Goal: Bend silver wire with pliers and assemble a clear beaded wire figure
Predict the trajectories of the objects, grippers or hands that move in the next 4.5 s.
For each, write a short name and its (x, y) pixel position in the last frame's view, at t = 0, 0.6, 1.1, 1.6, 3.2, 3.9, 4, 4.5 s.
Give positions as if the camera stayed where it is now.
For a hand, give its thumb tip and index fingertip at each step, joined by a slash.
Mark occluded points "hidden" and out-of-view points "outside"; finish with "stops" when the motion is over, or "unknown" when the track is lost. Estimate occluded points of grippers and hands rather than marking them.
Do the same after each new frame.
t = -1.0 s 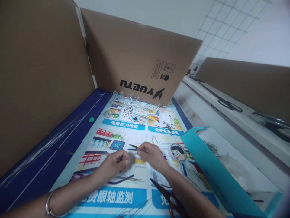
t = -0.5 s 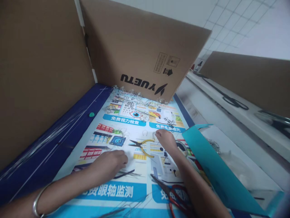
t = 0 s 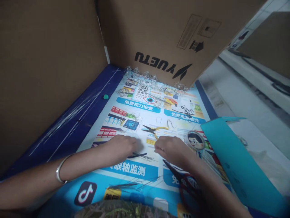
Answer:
right hand: (156, 148)/(158, 150) (134, 190)/(135, 183) (133, 192)/(132, 192) (131, 191)/(129, 190) (195, 159)/(194, 160) (153, 186)/(153, 190) (140, 193)/(140, 191) (136, 191)/(137, 193)

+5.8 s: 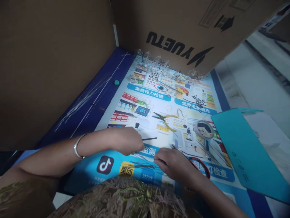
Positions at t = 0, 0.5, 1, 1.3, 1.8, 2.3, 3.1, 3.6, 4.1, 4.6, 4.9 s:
thin silver wire piece: (150, 159) (153, 151) (154, 140) (153, 136) (155, 128) (157, 129) (153, 125) (151, 124) (149, 130) stops
left hand: (132, 149)/(131, 152) (141, 145)/(138, 144) (144, 139)/(145, 142) (143, 137)/(145, 140) (149, 126)/(151, 130) (160, 129)/(155, 129) (150, 128)/(149, 128) (147, 127)/(149, 126) (138, 150)/(136, 153) (134, 154)/(135, 158) (136, 152)/(135, 154)
right hand: (156, 159)/(159, 165) (160, 152)/(159, 158) (159, 144)/(159, 148) (159, 141)/(156, 144) (159, 132)/(158, 134) (160, 130)/(160, 132) (159, 133)/(158, 130) (150, 160)/(152, 160) (150, 163)/(150, 163) (151, 158)/(154, 164) (152, 153)/(153, 160)

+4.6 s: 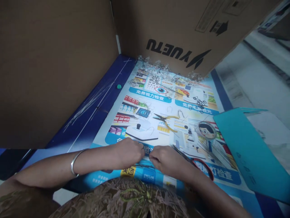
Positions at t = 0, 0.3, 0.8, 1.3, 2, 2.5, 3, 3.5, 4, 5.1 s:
thin silver wire piece: (147, 157) (147, 153) (148, 153) (148, 151) (149, 144) (150, 138) (152, 134) (152, 128) hidden hidden
left hand: (136, 154)/(137, 157) (138, 152)/(136, 154) (138, 151)/(139, 154) (136, 152)/(140, 153) (142, 146)/(142, 149) (143, 135)/(145, 139) (153, 134)/(149, 137) (147, 129)/(146, 128) (130, 150)/(129, 153) (133, 151)/(134, 156)
right hand: (152, 158)/(155, 164) (153, 153)/(154, 160) (153, 157)/(154, 159) (153, 158)/(152, 159) (157, 150)/(152, 152) (155, 141)/(154, 144) (153, 136)/(155, 138) (155, 132)/(156, 131) (156, 133)/(157, 132) (143, 160)/(145, 161)

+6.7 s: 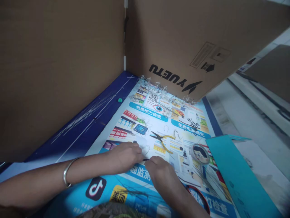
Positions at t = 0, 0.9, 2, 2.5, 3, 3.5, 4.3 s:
thin silver wire piece: (145, 159) (148, 153) hidden hidden hidden hidden hidden
thin silver wire piece: hidden hidden hidden hidden hidden (134, 187) (138, 181)
left hand: (137, 162)/(137, 163) (144, 153)/(144, 154) (126, 169)/(127, 169) (110, 178)/(113, 189) (119, 174)/(117, 181) (122, 173)/(120, 178) (117, 182)/(116, 188)
right hand: (154, 167)/(148, 171) (149, 156)/(149, 156) (149, 152)/(150, 152) (148, 163)/(147, 165) (147, 171)/(146, 178) (135, 192)/(136, 190) (153, 184)/(151, 188)

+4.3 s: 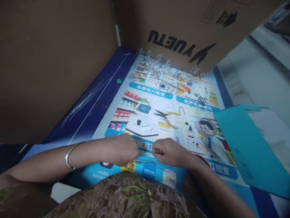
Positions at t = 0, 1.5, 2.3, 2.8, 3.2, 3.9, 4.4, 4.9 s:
thin silver wire piece: (145, 153) (150, 150) (151, 141) (152, 133) (153, 131) hidden hidden hidden
thin silver wire piece: hidden hidden hidden hidden hidden hidden (153, 154) (152, 142)
left hand: (126, 155)/(126, 159) (143, 149)/(141, 153) (142, 144)/(143, 145) (148, 132)/(148, 134) (155, 132)/(150, 132) (149, 142)/(149, 145) (148, 158)/(146, 158) (145, 145)/(146, 146)
right hand: (160, 154)/(158, 158) (155, 153)/(154, 156) (156, 143)/(154, 147) (153, 136)/(153, 138) (156, 132)/(156, 134) (158, 134)/(158, 134) (156, 133)/(156, 135) (155, 141)/(155, 146)

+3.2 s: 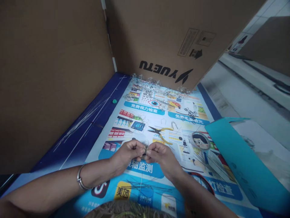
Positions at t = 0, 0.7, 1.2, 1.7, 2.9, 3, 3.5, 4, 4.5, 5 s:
thin silver wire piece: hidden hidden (148, 176) (146, 161) (146, 163) (146, 162) (145, 159) (145, 153) (145, 152) (147, 147)
left hand: (147, 150)/(143, 151) (142, 162)/(142, 165) (143, 181)/(140, 181) (139, 165)/(140, 167) (136, 167)/(138, 168) (136, 166)/(138, 167) (136, 163)/(139, 164) (138, 151)/(141, 156) (146, 151)/(142, 154) (145, 149)/(142, 150)
right hand: (148, 150)/(149, 153) (152, 152)/(152, 152) (150, 151)/(150, 153) (148, 160)/(149, 166) (151, 166)/(150, 172) (150, 164)/(150, 170) (150, 161)/(150, 168) (149, 158)/(149, 159) (146, 153)/(149, 154) (150, 148)/(151, 149)

